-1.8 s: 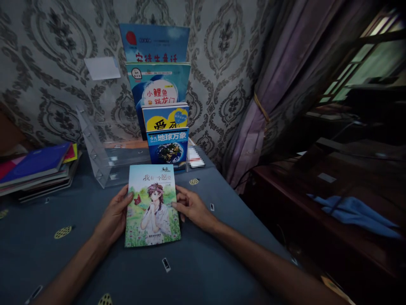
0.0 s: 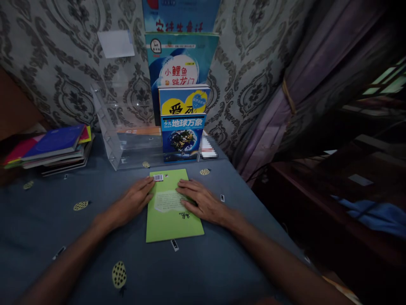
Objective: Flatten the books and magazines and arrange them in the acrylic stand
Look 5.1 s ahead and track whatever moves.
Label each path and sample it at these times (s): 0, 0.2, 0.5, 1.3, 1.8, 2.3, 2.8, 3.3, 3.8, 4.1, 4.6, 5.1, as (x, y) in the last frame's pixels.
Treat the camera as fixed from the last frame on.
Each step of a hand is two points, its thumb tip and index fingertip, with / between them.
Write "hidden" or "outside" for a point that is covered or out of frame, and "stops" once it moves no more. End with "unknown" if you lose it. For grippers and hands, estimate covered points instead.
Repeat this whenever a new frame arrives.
left hand: (156, 198)/(158, 184) (155, 192)/(157, 180) (164, 189)/(165, 179) (175, 183)/(180, 174) (181, 190)/(185, 176) (189, 202)/(195, 188) (192, 217)/(200, 199) (165, 193)/(168, 174) (163, 232)/(173, 198) (180, 242)/(190, 203) (196, 275)/(214, 229) (167, 294)/(183, 230)
right hand: (182, 202)/(173, 191) (181, 202)/(172, 190) (180, 203)/(172, 190) (181, 183)/(178, 171) (188, 176)/(180, 163) (186, 177)/(179, 169) (186, 179)/(179, 171) (183, 183)/(177, 171) stops

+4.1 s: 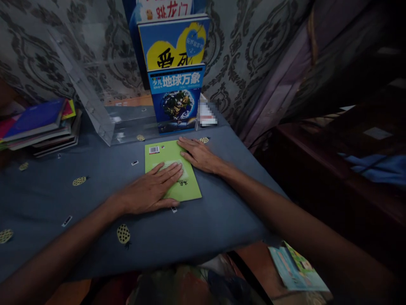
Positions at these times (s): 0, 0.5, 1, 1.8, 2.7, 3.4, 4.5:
green paperback with girl on cover: (169, 170) (168, 169) (168, 169) (170, 171) (169, 172) (173, 198) (178, 168)
left hand: (179, 205)/(187, 171) (194, 230)/(211, 192) (168, 246)/(180, 195) (164, 236)/(170, 192) (164, 177)/(165, 155) (168, 184)/(165, 161) unknown
right hand: (181, 153)/(174, 143) (180, 153)/(174, 143) (181, 153)/(174, 143) (155, 160)/(155, 146) (171, 191)/(167, 170) (188, 251)/(177, 197) (202, 146)/(197, 126)

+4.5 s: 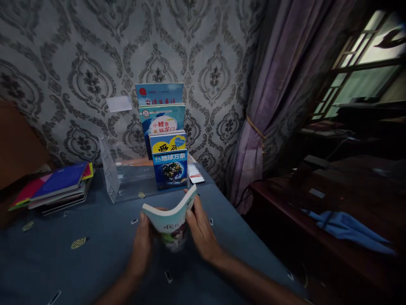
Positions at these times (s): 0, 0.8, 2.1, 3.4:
green paperback with girl on cover: (170, 227) (170, 160) (171, 171) (171, 171)
right hand: (186, 208)/(184, 191) (182, 157)/(186, 159) (185, 163)/(183, 162) (186, 163)/(183, 160)

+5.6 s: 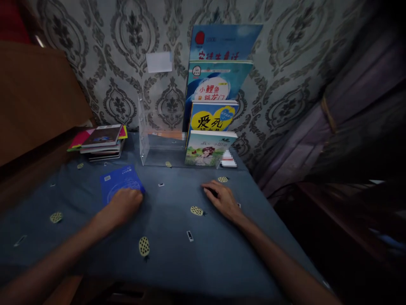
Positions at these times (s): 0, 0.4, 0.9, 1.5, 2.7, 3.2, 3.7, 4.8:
thin blue notice booklet: (122, 187) (190, 208) (193, 206) (195, 191) (196, 190) (198, 190) (197, 192) (188, 193)
left hand: (139, 198)/(136, 204) (192, 206)/(197, 199) (176, 199)/(177, 186) (183, 197)/(177, 198) (192, 191)/(194, 181) (211, 210)/(220, 205) (183, 194)/(189, 184) (169, 184)/(175, 177)
right hand: (205, 189)/(198, 188) (206, 188)/(199, 187) (189, 213)/(185, 202) (203, 211)/(192, 206) (212, 184)/(203, 174) (211, 183)/(203, 174) (208, 188)/(203, 177) (191, 201)/(184, 194)

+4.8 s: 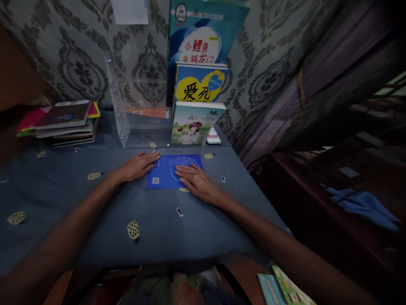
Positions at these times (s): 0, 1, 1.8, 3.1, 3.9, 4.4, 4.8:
thin blue notice booklet: (176, 171) (177, 171) (176, 171) (169, 181) stops
left hand: (155, 165)/(161, 157) (191, 185)/(195, 168) (195, 189)/(196, 168) (155, 155)/(158, 154) (157, 158)/(158, 153) (169, 209)/(171, 177) (175, 237)/(182, 194)
right hand: (180, 179)/(171, 173) (196, 162)/(188, 157) (195, 167)/(190, 159) (171, 151)/(161, 143) unknown

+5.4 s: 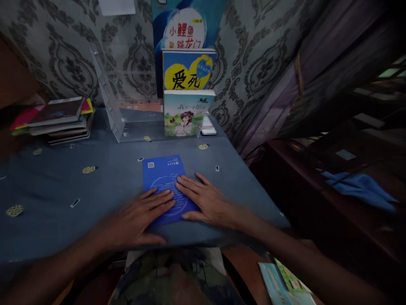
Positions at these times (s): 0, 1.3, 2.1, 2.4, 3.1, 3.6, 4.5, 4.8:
thin blue notice booklet: (168, 188) (178, 174) (178, 176) (178, 174) (176, 173) (177, 175) (192, 146) (191, 147)
left hand: (164, 243)/(178, 201) (170, 172)/(171, 162) (170, 173)/(167, 157) (177, 183)/(174, 162) (177, 177)/(180, 167) (168, 155)/(158, 149) (177, 149)/(176, 146) (174, 150)/(173, 150)
right hand: (181, 218)/(173, 186) (195, 180)/(196, 181) (179, 157)/(174, 148) (179, 157)/(174, 148) (187, 171)/(183, 160) (187, 173)/(184, 157) (214, 144)/(213, 147) (217, 150)/(213, 153)

